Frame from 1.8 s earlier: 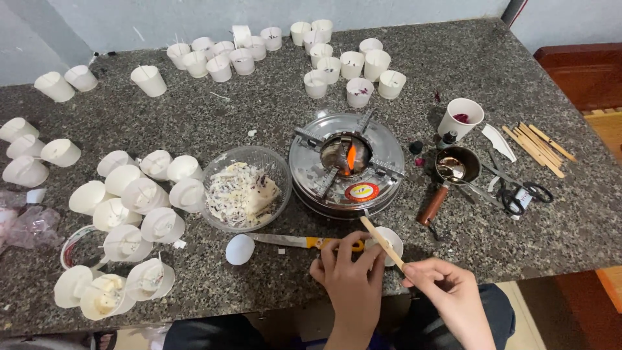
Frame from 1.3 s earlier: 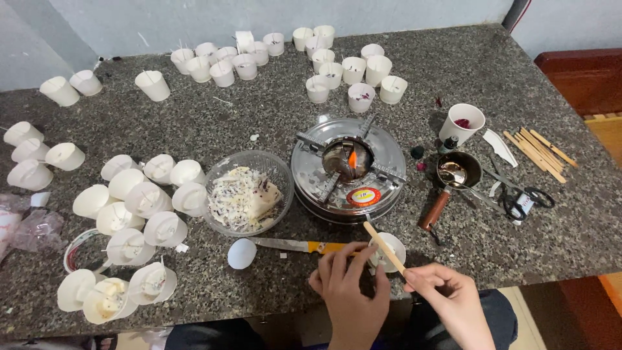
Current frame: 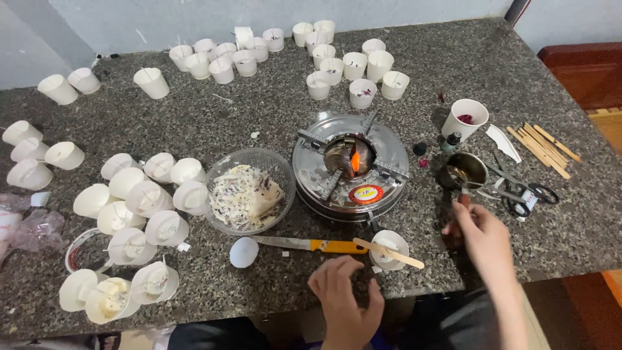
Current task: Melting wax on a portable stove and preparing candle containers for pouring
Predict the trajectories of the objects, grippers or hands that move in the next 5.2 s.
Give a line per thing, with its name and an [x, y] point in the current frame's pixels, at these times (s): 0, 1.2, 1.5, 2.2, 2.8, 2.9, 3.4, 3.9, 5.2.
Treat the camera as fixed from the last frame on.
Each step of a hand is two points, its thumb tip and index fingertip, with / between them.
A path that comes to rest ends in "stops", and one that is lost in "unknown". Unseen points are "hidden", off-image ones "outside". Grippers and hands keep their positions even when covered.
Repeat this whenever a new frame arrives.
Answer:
small metal pot with wooden handle: [464, 174] [428, 224] [422, 222] [415, 228] [414, 227] [415, 227] [416, 226] [427, 220] [427, 198]
metal spoon: [487, 190] [426, 217] [404, 227] [389, 237] [387, 240] [387, 240] [386, 240] [392, 237] [403, 206]
left hand: [370, 279]/[362, 268] [451, 211]/[458, 197] [401, 223]/[405, 228] [380, 243]/[383, 239] [376, 247]/[379, 247] [377, 248]/[379, 246] [376, 247]/[377, 249] [380, 247]/[377, 250] [334, 267]/[338, 262]
right hand: [456, 205]/[453, 230] [463, 271]/[453, 265] [459, 273]/[456, 266] [454, 284]/[457, 266] [455, 283]/[462, 264] [455, 283]/[462, 264] [457, 284]/[463, 264] [461, 277]/[468, 257] [459, 240]/[456, 247]

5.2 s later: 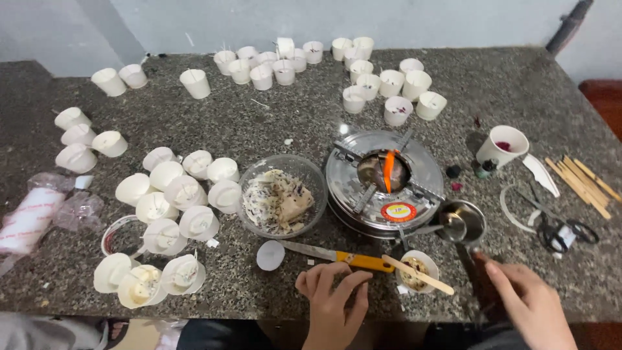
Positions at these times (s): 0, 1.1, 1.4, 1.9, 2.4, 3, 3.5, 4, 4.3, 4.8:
small white paper cup with wick: [417, 271] [417, 271] [417, 271] [417, 271] [388, 269] stops
wooden craft stick: [418, 274] [418, 274] [418, 274] [418, 274] [387, 269] [381, 271] stops
metal spoon: [434, 227] [447, 244] stops
black-handled scissors: [557, 225] [557, 225] [557, 225] [557, 225] [557, 225] [557, 225] [559, 222] [572, 226] [536, 257] [450, 329]
yellow-handled knife: [336, 256] [336, 256] [336, 256] [336, 256] [322, 252] [315, 254] stops
dried red flower petal: [457, 186] [457, 186] [457, 185] [443, 268] hidden hidden hidden hidden [380, 288] [384, 274]
left hand: [363, 282]/[367, 277] [359, 282]/[362, 275] [356, 280]/[361, 273] [421, 288]/[387, 270] [385, 295]/[362, 270] [390, 306]/[392, 301] [379, 298]/[379, 294] [378, 298]/[378, 292] [379, 292]/[376, 285] [377, 274]/[378, 273]
right hand: [491, 270]/[486, 276] [492, 204]/[488, 197] [463, 189]/[463, 187] [448, 275]/[446, 269] [412, 285]/[408, 282] [410, 309]/[403, 303] [547, 240]/[576, 220] [560, 235]/[579, 231] unknown

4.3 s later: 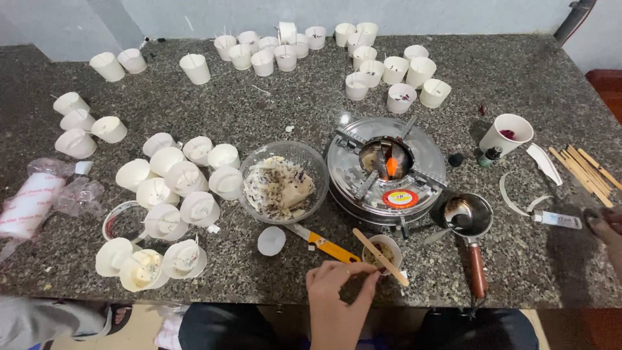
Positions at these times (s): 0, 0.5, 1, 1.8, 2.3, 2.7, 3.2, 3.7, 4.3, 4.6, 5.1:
black-handled scissors: [535, 244] [447, 313] [400, 310] [407, 306] [407, 307] [407, 306] [407, 306] [406, 306] [406, 305] [407, 304] [416, 291]
dried red flower petal: [379, 271] [383, 257] [382, 261] [388, 253] [388, 254] [389, 253] [389, 253] [388, 253] [387, 252] [385, 252] hidden
left hand: [377, 276]/[375, 269] [376, 258]/[377, 257] [376, 263]/[378, 263] [384, 257]/[385, 254] [382, 256]/[385, 254] [383, 257]/[386, 257] [384, 258]/[386, 256] [383, 255]/[386, 252] [383, 255]/[377, 253] [382, 252]/[373, 247] [384, 249]/[385, 239]

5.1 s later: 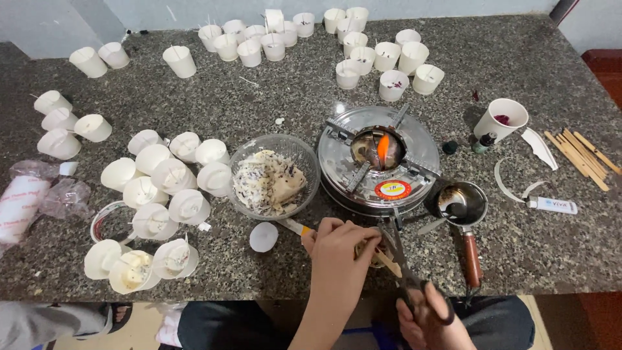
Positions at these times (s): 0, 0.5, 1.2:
black-handled scissors: [412, 282] [421, 276] [460, 292]
left hand: [379, 242]/[379, 232] [372, 246]/[370, 235] [376, 253]/[360, 258]
right hand: [425, 282]/[407, 312] [448, 269]/[430, 318] [466, 312]/[450, 308]

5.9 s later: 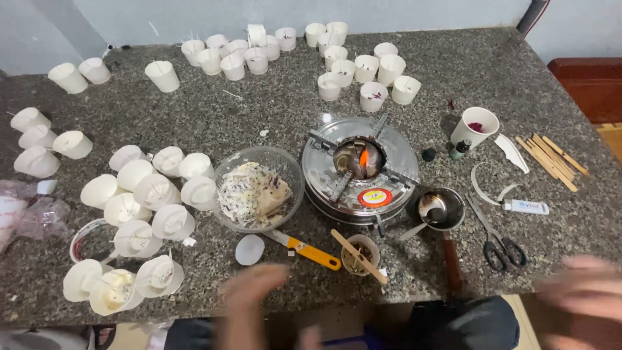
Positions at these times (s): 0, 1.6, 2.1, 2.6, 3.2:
small white paper cup with wick: [361, 255] [258, 66] [268, 91] [267, 96] [267, 96]
wooden craft stick: [360, 257] [254, 63] [266, 88] [265, 94] [265, 94]
white paper cup: [197, 167] [197, 167] [197, 167] [197, 167] [256, 150]
left hand: [297, 318]/[289, 276] [269, 90]/[247, 66] [274, 112]/[259, 91] [204, 129]/[196, 137] [243, 149]/[235, 150]

